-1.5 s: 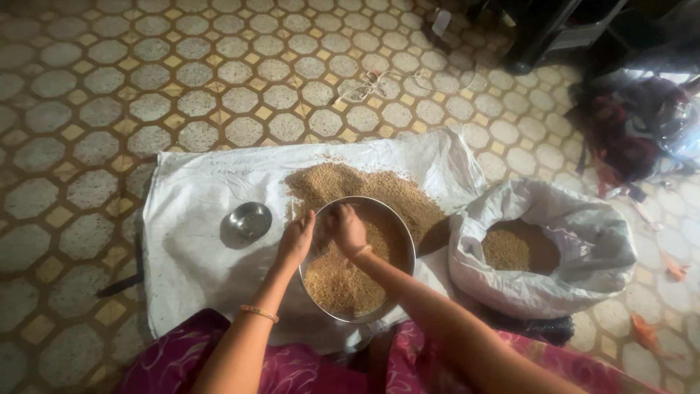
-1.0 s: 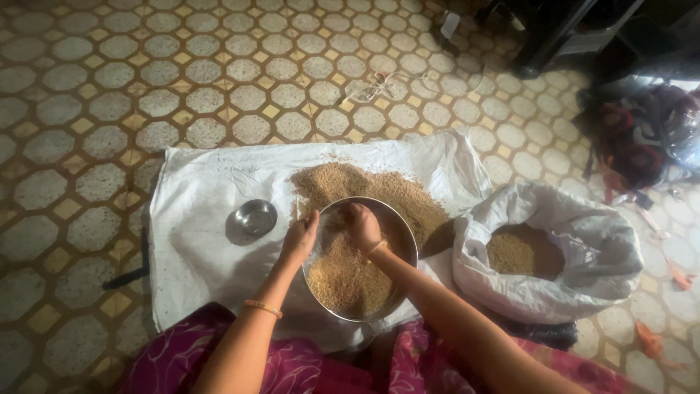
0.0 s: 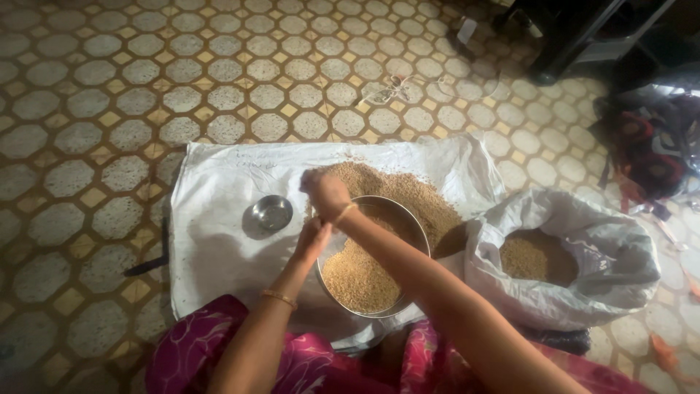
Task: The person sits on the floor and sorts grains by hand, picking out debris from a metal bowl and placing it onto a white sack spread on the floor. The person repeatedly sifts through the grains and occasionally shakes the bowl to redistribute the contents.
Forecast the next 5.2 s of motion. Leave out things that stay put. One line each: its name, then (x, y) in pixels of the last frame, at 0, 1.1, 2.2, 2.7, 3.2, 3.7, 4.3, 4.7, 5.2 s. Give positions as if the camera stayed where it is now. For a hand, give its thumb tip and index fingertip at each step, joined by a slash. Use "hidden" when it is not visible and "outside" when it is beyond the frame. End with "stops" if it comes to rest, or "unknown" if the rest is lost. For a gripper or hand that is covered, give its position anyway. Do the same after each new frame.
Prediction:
right hand: (312, 189)/(309, 186) (393, 205)/(383, 191) (345, 278)/(346, 280) (331, 249)/(335, 245) (327, 251)/(328, 246) (327, 254)/(325, 247) (355, 225)/(356, 222) (344, 251)/(339, 242) (357, 260)/(353, 257)

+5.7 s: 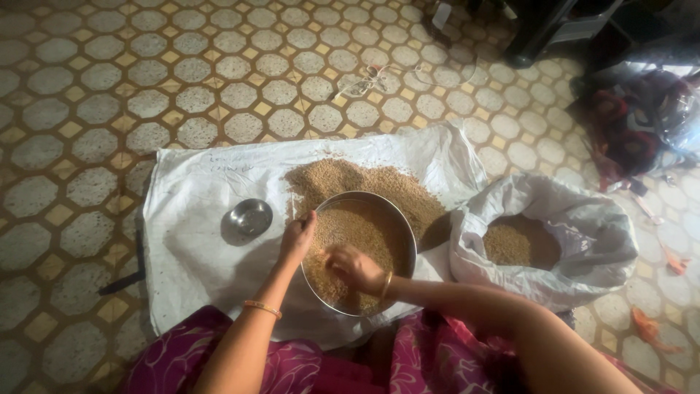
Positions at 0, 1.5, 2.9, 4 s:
right hand: (330, 266)/(329, 264) (359, 250)/(354, 224) (339, 219)/(340, 215) (327, 218)/(326, 214)

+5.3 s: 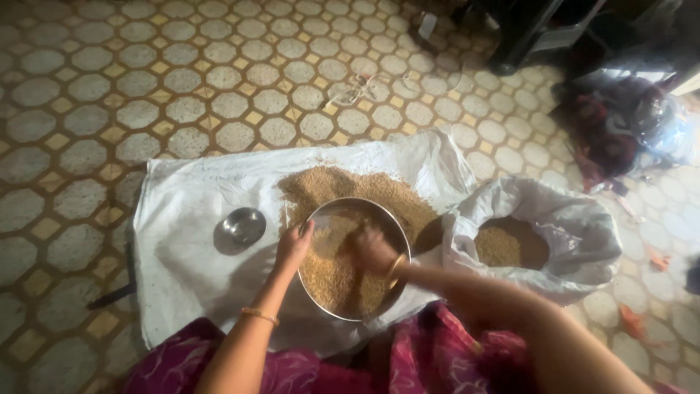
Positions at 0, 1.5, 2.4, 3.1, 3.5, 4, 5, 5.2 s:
round metal sieve: (353, 259) (573, 218) (445, 176) (425, 156) (407, 155) (376, 163) (373, 192) (343, 207)
left hand: (311, 221)/(309, 231) (592, 254)/(650, 254) (395, 242)/(370, 228) (333, 211)/(309, 193) (328, 181)/(319, 171) (356, 171)/(338, 160) (333, 199)/(320, 193) (290, 218)/(283, 218)
right hand: (352, 255)/(348, 244) (569, 212)/(566, 206) (503, 152)/(496, 168) (443, 162)/(466, 145) (425, 173)/(453, 157) (396, 179)/(424, 162) (435, 168)/(421, 184) (417, 179)/(403, 193)

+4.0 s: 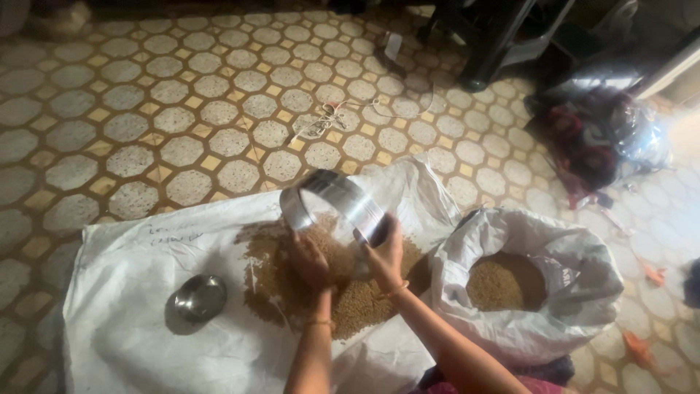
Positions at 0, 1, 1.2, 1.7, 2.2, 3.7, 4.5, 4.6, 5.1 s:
round metal sieve: (331, 221) (330, 258) (299, 274) (282, 279) (309, 271) (308, 288) (336, 283) (304, 296) (282, 297)
left hand: (306, 239)/(286, 224) (282, 275)/(268, 267) (239, 295)/(233, 292) (212, 278)/(223, 281) (231, 279)/(241, 277) (234, 277)/(234, 271) (270, 277)/(271, 272) (228, 280)/(239, 279) (203, 287)/(218, 286)
right hand: (354, 237)/(384, 214) (394, 223)/(383, 237) (377, 236)/(365, 249) (392, 230)/(360, 255) (405, 228)/(372, 251) (366, 248)/(352, 256) (394, 239)/(370, 257) (383, 250)/(357, 269) (376, 245)/(348, 269)

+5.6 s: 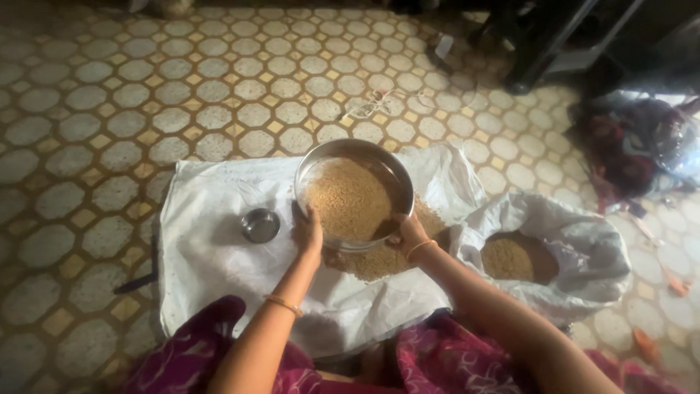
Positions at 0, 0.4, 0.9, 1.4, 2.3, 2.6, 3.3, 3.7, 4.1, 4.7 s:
round metal sieve: (353, 196) (381, 232) (367, 230) (364, 232) (365, 247) stops
left hand: (308, 203)/(292, 201) (335, 213)/(325, 214) (313, 209)/(309, 211) (312, 208)/(310, 209) (320, 219)/(319, 209) (319, 219)/(317, 209) (326, 218)/(325, 206) stops
right hand: (392, 210)/(387, 211) (414, 200)/(404, 208) (424, 196)/(400, 211) (426, 201)/(400, 218) (438, 175)/(420, 186) (382, 253)/(369, 249) (332, 290)/(321, 283) (344, 225)/(339, 218) (378, 213)/(374, 212) (341, 273)/(334, 277)

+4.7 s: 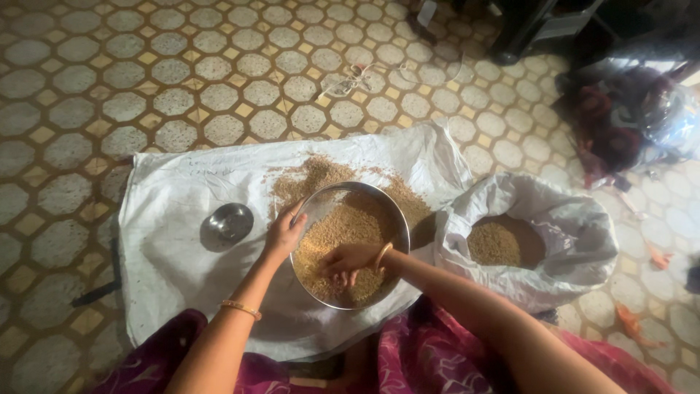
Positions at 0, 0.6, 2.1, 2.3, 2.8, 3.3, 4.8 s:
right hand: (325, 273)/(318, 277) (312, 271)/(309, 272) (309, 227)/(316, 225) (334, 214)/(333, 215) (305, 178)/(303, 182) (297, 175)/(298, 177) (343, 209)/(335, 206)

